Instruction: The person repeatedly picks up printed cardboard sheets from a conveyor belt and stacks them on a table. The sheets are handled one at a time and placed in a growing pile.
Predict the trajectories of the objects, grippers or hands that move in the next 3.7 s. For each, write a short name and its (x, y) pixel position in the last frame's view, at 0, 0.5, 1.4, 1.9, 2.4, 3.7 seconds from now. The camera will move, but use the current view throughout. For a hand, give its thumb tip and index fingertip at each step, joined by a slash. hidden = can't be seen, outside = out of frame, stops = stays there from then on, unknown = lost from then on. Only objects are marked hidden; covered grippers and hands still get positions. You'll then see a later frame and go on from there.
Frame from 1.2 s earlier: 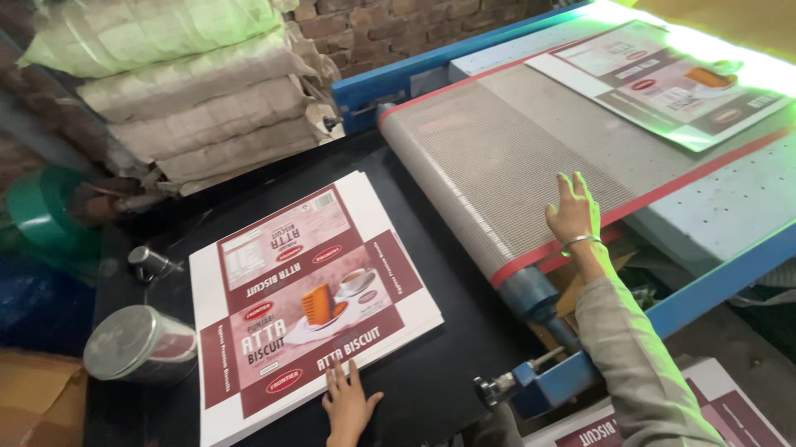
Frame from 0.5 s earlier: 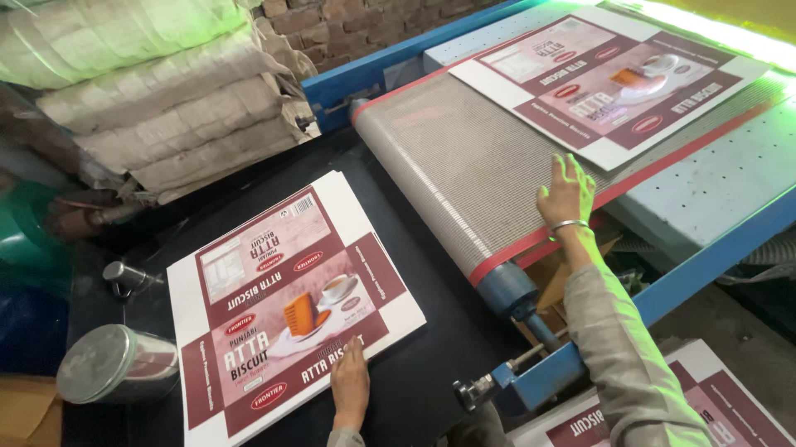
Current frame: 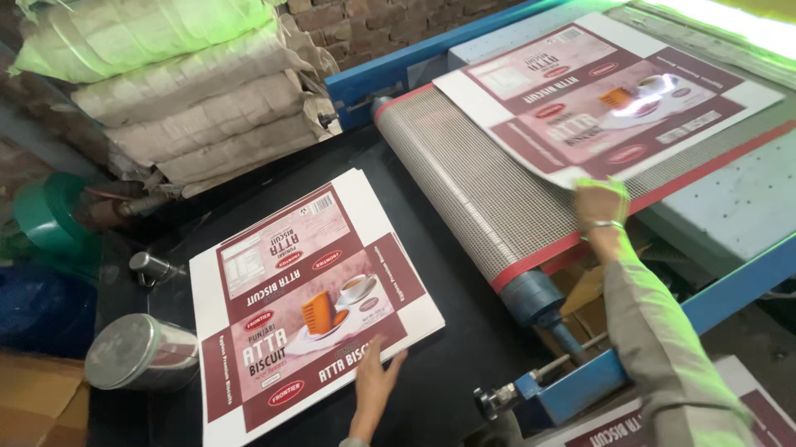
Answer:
printed maroon and white biscuit carton sheet: (597, 94) (414, 219) (323, 291) (316, 297) (309, 295) (309, 295)
left hand: (401, 350)/(382, 336) (309, 344)/(307, 329) (239, 403)/(213, 391) unknown
right hand: (574, 190)/(574, 194) (398, 350)/(366, 335) (400, 237)/(413, 209) (381, 239)/(392, 219) (461, 200)/(451, 169) (574, 187)/(580, 161)

